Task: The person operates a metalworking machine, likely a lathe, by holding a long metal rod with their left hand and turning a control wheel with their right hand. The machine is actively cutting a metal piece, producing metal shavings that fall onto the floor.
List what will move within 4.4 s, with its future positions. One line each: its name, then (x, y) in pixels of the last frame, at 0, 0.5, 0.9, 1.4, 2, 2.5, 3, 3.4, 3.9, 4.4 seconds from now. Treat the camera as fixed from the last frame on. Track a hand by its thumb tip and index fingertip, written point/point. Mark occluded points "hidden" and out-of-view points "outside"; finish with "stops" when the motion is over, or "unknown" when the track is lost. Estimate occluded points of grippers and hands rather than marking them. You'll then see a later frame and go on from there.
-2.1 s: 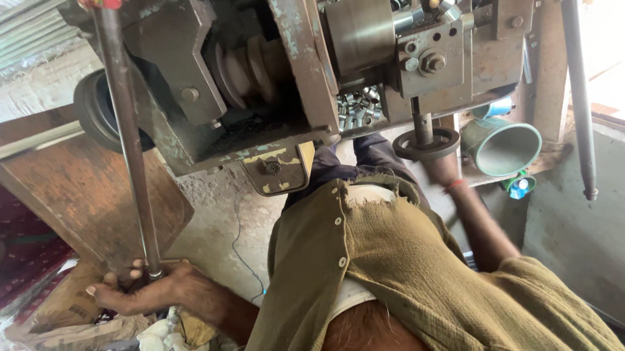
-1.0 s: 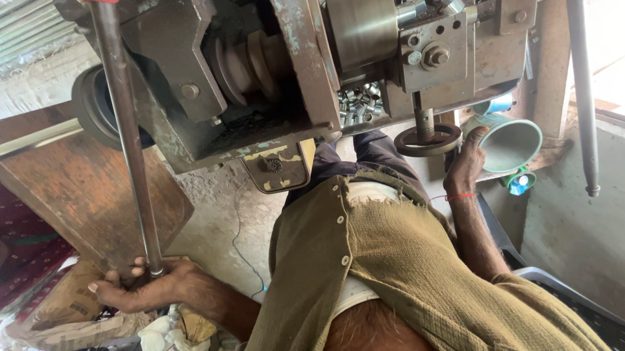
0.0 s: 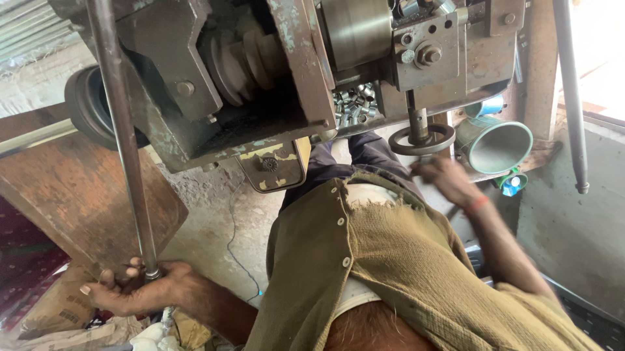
left hand: (84, 291)/(102, 279) (88, 292)/(103, 281) (90, 292)/(104, 281) (88, 291)/(104, 281) (89, 292)/(106, 281) (84, 294)/(103, 283) (98, 294)/(115, 279) (85, 291)/(101, 280) (87, 292)/(103, 283) (88, 292)/(106, 281)
right hand: (423, 162)/(413, 165) (393, 157)/(395, 147) (401, 157)/(401, 158) (477, 129)/(439, 141) (480, 123)/(441, 140) (428, 141)/(423, 145) (421, 143)/(425, 134) (439, 144)/(437, 133) (473, 130)/(440, 136) (480, 127)/(441, 141)

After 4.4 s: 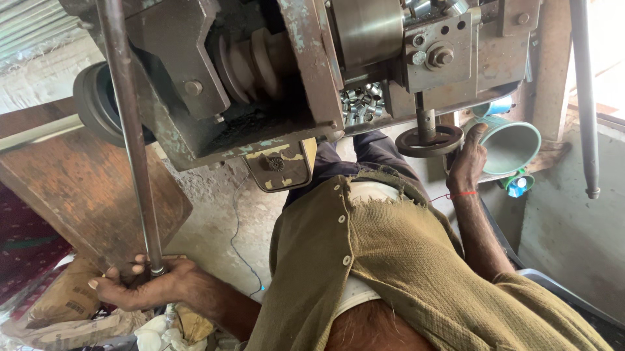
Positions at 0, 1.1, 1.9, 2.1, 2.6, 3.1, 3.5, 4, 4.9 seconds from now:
left hand: (93, 285)/(110, 274) (95, 288)/(114, 275) (92, 284)/(110, 275) (93, 284)/(110, 274) (92, 287)/(109, 273) (88, 286)/(108, 275) (102, 288)/(123, 273) (90, 285)/(106, 277) (97, 283)/(113, 273)
right hand: (487, 128)/(447, 142) (427, 146)/(434, 136) (468, 135)/(441, 141) (484, 130)/(448, 148) (484, 124)/(454, 153) (430, 141)/(427, 143) (421, 158)/(404, 141) (443, 150)/(438, 146) (491, 128)/(452, 145)

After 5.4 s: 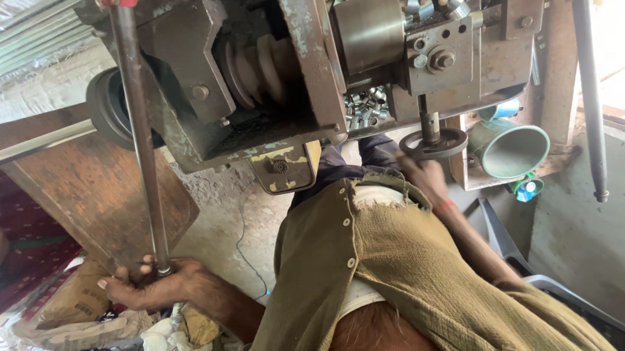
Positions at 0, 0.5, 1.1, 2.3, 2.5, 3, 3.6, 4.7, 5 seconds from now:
right hand: (407, 152)/(406, 168) (406, 159)/(404, 159) (446, 145)/(443, 136) (490, 122)/(457, 150) (423, 149)/(420, 162) (403, 167)/(404, 165) (431, 160)/(426, 149) (494, 126)/(462, 149) (465, 137)/(444, 155)

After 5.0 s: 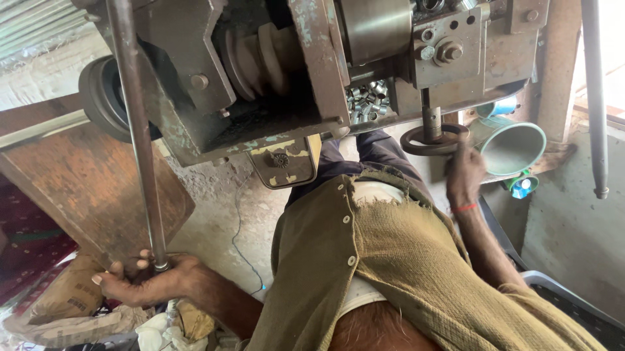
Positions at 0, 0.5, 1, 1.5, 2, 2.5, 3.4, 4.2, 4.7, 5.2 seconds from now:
right hand: (465, 139)/(443, 156) (430, 164)/(419, 169) (412, 165)/(407, 167) (449, 144)/(431, 160) (492, 129)/(459, 154) (474, 131)/(452, 151) (415, 143)/(414, 146) (488, 134)/(453, 137) (491, 128)/(457, 155) (416, 141)/(416, 145)

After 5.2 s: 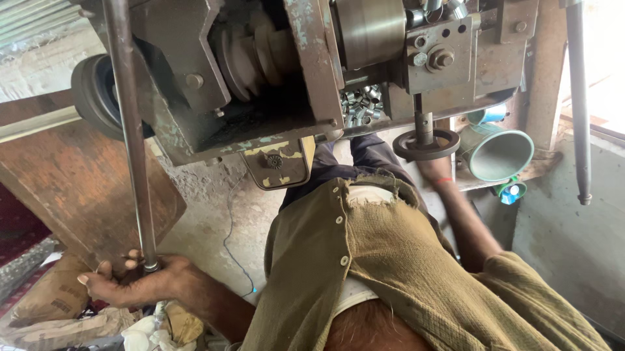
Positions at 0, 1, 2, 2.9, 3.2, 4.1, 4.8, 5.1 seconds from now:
right hand: (409, 144)/(409, 147) (416, 151)/(411, 142) (485, 133)/(451, 157) (402, 147)/(401, 153) (407, 173)/(396, 169) (406, 168)/(403, 173) (487, 133)/(450, 153) (463, 141)/(442, 161)

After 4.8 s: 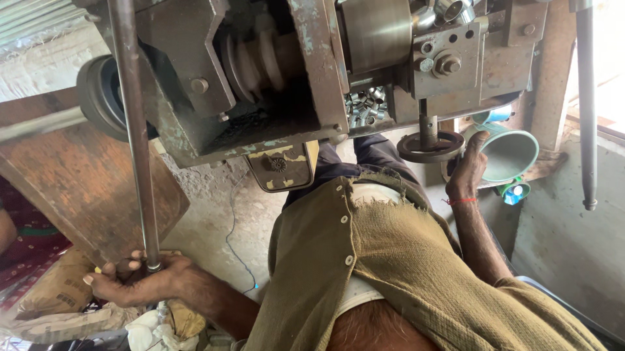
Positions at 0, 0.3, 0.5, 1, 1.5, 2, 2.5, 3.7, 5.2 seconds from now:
long steel lever rod: (138, 134) (139, 133) (136, 133) (140, 130) (140, 130) (143, 131) (142, 131) (168, 115) (164, 134)
dark metal handwheel: (431, 145) (430, 146) (427, 146) (427, 144) (432, 146) (433, 144) (432, 145) (449, 147) (401, 146)
left hand: (89, 280)/(109, 269) (89, 278)/(107, 269) (85, 280)/(102, 270) (99, 284)/(120, 269) (87, 279)/(108, 270) (91, 278)/(111, 269) (90, 279)/(109, 267) (105, 248)/(122, 239) (184, 240)/(201, 233)
right hand: (489, 135)/(452, 154) (464, 142)/(444, 162) (393, 153)/(398, 163) (409, 153)/(411, 151) (446, 157)/(442, 148) (476, 140)/(446, 147) (490, 135)/(452, 153) (414, 163)/(414, 166) (428, 46)/outside

